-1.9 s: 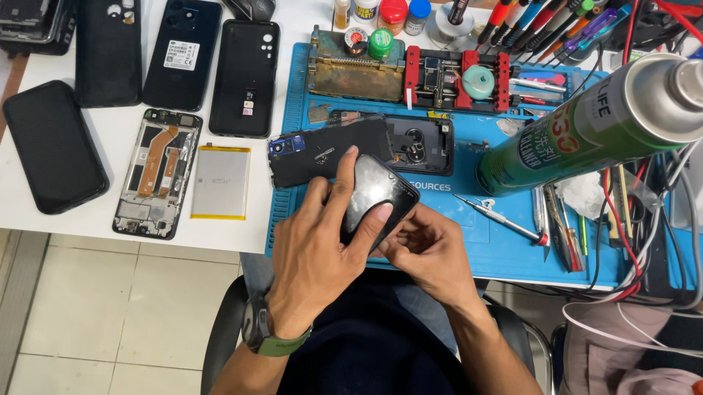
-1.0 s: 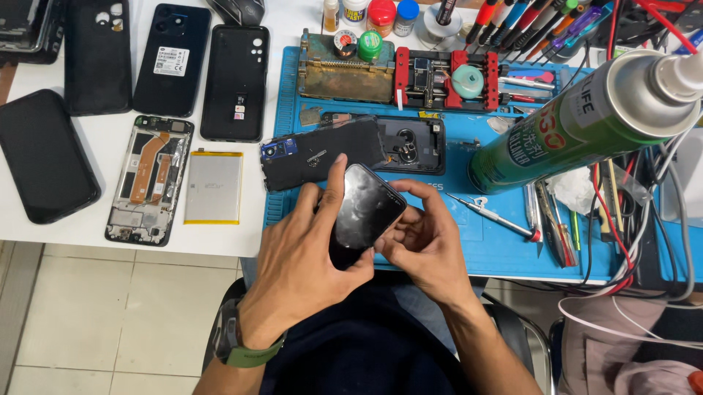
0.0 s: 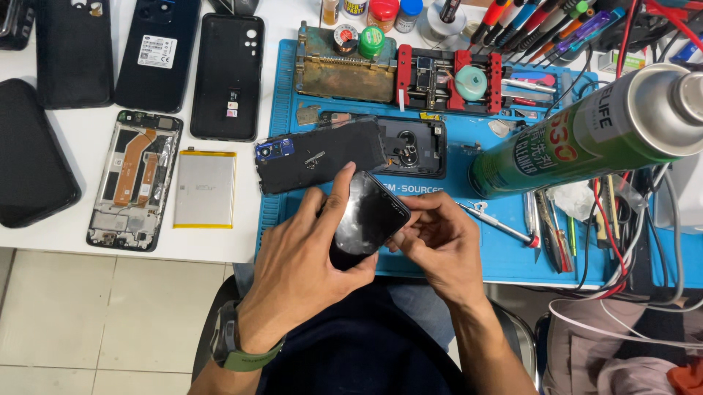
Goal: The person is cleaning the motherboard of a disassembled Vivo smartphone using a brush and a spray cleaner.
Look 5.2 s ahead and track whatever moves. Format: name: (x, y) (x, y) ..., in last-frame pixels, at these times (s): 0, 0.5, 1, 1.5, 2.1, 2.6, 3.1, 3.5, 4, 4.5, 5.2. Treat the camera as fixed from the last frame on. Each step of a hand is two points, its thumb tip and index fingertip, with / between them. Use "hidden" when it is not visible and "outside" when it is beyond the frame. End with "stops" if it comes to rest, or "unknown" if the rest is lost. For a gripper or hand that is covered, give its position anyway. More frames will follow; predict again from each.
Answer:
Vivo smartphone: (365, 221) (368, 225) (373, 243) (384, 267) (389, 290) (354, 213) (355, 186) (374, 187) (375, 199) (376, 201) (407, 167)
left hand: (374, 254)/(351, 165) (375, 259)/(355, 170) (371, 279)/(373, 188) (364, 306)/(402, 213) (362, 329)/(421, 241) (389, 233)/(345, 128) (389, 175)/(335, 109) (411, 232)/(319, 115) (396, 234)/(309, 116) (394, 239)/(324, 116) (402, 224)/(382, 89)
right hand: (400, 234)/(403, 205) (406, 234)/(406, 210) (418, 254)/(415, 241) (428, 289)/(422, 275) (436, 312)/(433, 300) (437, 272)/(423, 228) (397, 278)/(392, 228) (432, 269)/(421, 227) (424, 271)/(409, 231) (415, 267)/(406, 229) (443, 190)/(456, 149)

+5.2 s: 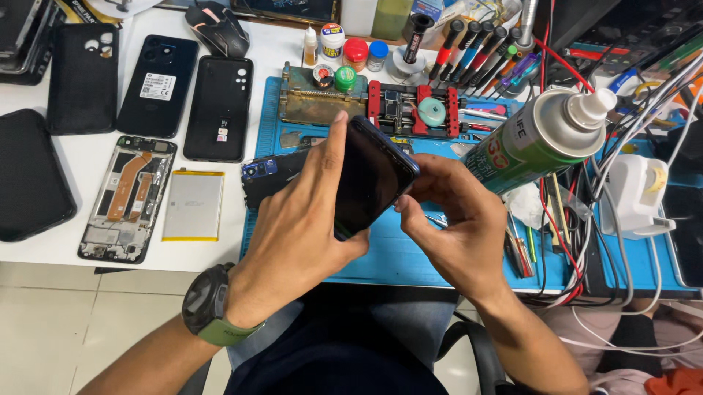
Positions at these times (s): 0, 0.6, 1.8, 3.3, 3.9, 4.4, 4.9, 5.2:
Vivo smartphone: (368, 179) (362, 194) (360, 217) (358, 233) (357, 222) (326, 220) (327, 223) (325, 226)
phone back frame with metal plate: hidden hidden hidden (365, 225) (364, 219) (342, 217) (343, 226) (342, 227)
left hand: (368, 231)/(342, 114) (345, 251)/(338, 142) (358, 217)/(416, 194) (369, 255)/(402, 222) (355, 231)/(376, 204) (352, 261)/(314, 170) (261, 209)/(320, 172) (261, 210)/(319, 174)
right hand: (399, 198)/(408, 163) (397, 211)/(399, 191) (426, 255)/(427, 250) (424, 255)/(418, 241) (417, 245)/(409, 223) (359, 287)/(342, 222) (355, 276)/(346, 238) (354, 279)/(346, 239)

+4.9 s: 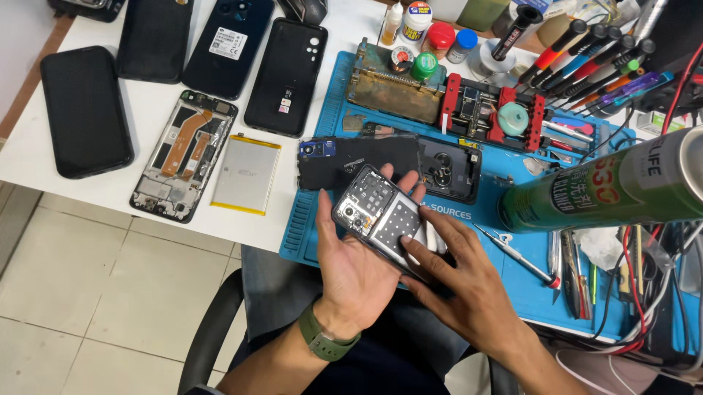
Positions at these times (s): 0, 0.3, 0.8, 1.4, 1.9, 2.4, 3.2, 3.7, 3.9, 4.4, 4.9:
Vivo smartphone: (387, 222) (384, 224) (371, 220) (346, 289) (347, 292) (387, 259) (423, 257) (406, 256) (403, 255) (396, 254) (387, 264)
phone back frame with metal plate: (398, 225) (395, 226) (416, 223) (372, 164) (363, 167) stops
silver screwdriver with red cap: (521, 258) (521, 258) (521, 258) (521, 258) (521, 258) (521, 258) (517, 256) (444, 260) (424, 233) (403, 237) (390, 237)
motherboard cover with black foil: (370, 194) (368, 196) (367, 196) (329, 246) (333, 248) (354, 230) (382, 241) stops
left hand: (322, 194)/(390, 166) (321, 195)/(388, 168) (318, 194)/(384, 169) (265, 242)/(355, 220) (269, 245)/(358, 225) (320, 238)/(371, 203) (345, 302)/(320, 234) (373, 286)/(354, 192) (374, 287)/(355, 193) (375, 288)/(358, 194) (374, 288)/(359, 201)
right hand: (403, 281)/(404, 241) (402, 285)/(403, 243) (419, 280)/(422, 234) (383, 206)/(371, 163) (378, 206)/(363, 163) (409, 314)/(408, 253) (528, 279)/(539, 262) (478, 262)/(474, 253) (435, 235)/(440, 228) (415, 239)/(418, 230) (373, 234)/(356, 230)

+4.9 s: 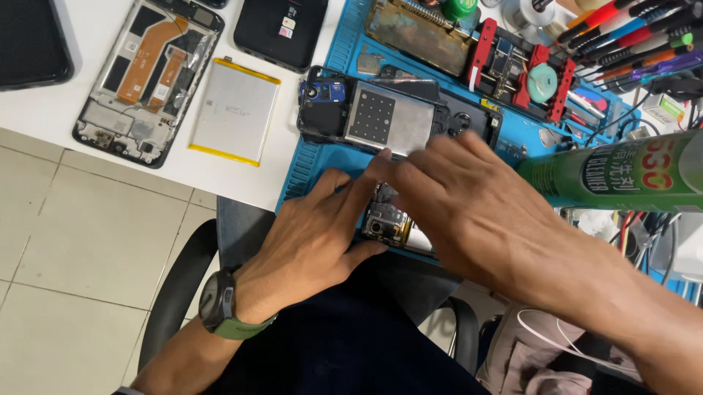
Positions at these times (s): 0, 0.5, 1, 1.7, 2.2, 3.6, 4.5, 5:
Vivo smartphone: (404, 228) (415, 231) (424, 227) (426, 220) (426, 218) (432, 217) (413, 218) (410, 218)
silver screwdriver with red cap: (417, 200) (405, 202) (412, 197) (462, 230) (448, 246) (488, 213) (440, 210) (427, 226)
motherboard cover with black foil: (386, 203) (386, 203) (386, 203) (386, 203) (386, 203) (390, 192) (348, 162) (345, 160)
left hand: (383, 251)/(383, 155) (383, 250)/(380, 154) (370, 199)/(380, 175) (371, 115)/(388, 118) (385, 150)/(404, 139) (388, 239)/(400, 134) (362, 190)/(321, 83) (360, 191)/(313, 83)
right hand: (411, 197)/(390, 190) (405, 209)/(408, 191) (429, 197)/(428, 202) (433, 230)/(441, 192) (427, 225)/(430, 204) (456, 203)/(452, 197) (423, 199)/(419, 189) (422, 206)/(421, 199)

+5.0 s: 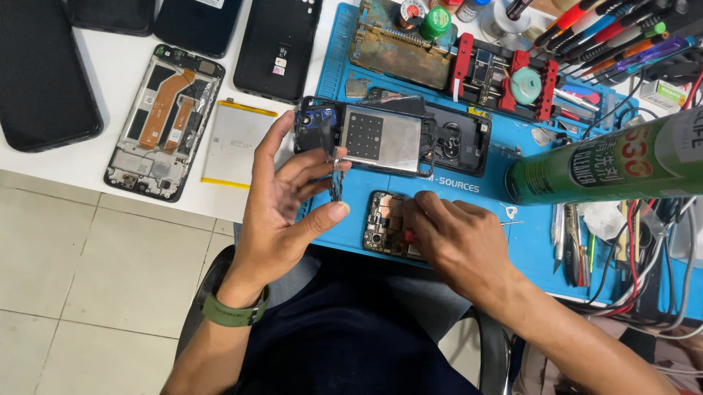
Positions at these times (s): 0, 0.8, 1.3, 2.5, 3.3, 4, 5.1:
Vivo smartphone: (404, 228) (407, 229) (408, 231) (406, 229) (425, 222) (426, 224) (429, 228)
silver screwdriver with red cap: (415, 235) (423, 210) (428, 211) (425, 224) (464, 222) (469, 223) (468, 209)
motherboard cover with black foil: (335, 181) (336, 177) (335, 178) (333, 181) (362, 118) (345, 127) (357, 135)
left hand: (342, 208)/(292, 118) (340, 205)/(291, 114) (340, 207)/(289, 116) (336, 208)/(286, 118) (366, 115)/(358, 90) (346, 102)/(371, 98) (369, 207)/(373, 195)
right hand: (414, 216)/(412, 209) (414, 219)/(404, 182) (417, 220)/(403, 174) (409, 221)/(401, 192) (436, 226)/(441, 200) (434, 263)/(456, 193) (441, 256)/(460, 208)

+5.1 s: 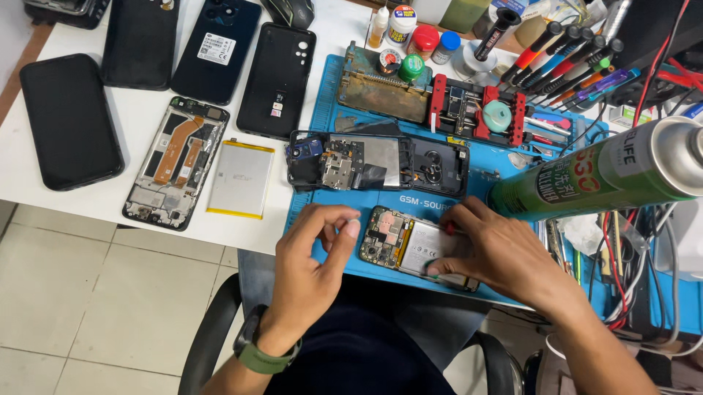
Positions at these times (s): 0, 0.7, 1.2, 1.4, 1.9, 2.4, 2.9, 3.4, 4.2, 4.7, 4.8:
Vivo smartphone: (417, 248) (424, 227) (411, 209) (415, 205) (415, 211) (416, 211) (415, 210) (414, 214) (409, 266) stops
silver screwdriver with red cap: (453, 228) (482, 251) (519, 279) (488, 269) (475, 269) (476, 240) (477, 236) (476, 234) (504, 227) stops
left hand: (351, 225)/(356, 216) (426, 249)/(447, 218) (378, 188)/(437, 179) (380, 183)/(442, 179) (379, 192)/(442, 192) (382, 190)/(444, 190) (381, 189)/(445, 190) (383, 201)/(442, 192) (411, 283)/(426, 248) stops
right hand: (430, 274)/(446, 228) (448, 251)/(455, 247) (562, 285)/(505, 235) (474, 256)/(469, 234) (440, 280)/(461, 241) (481, 273)/(465, 238) (487, 267)/(471, 241) (481, 262)/(472, 242) (435, 264)/(446, 255) (425, 261)/(463, 249) (425, 261)/(463, 250)

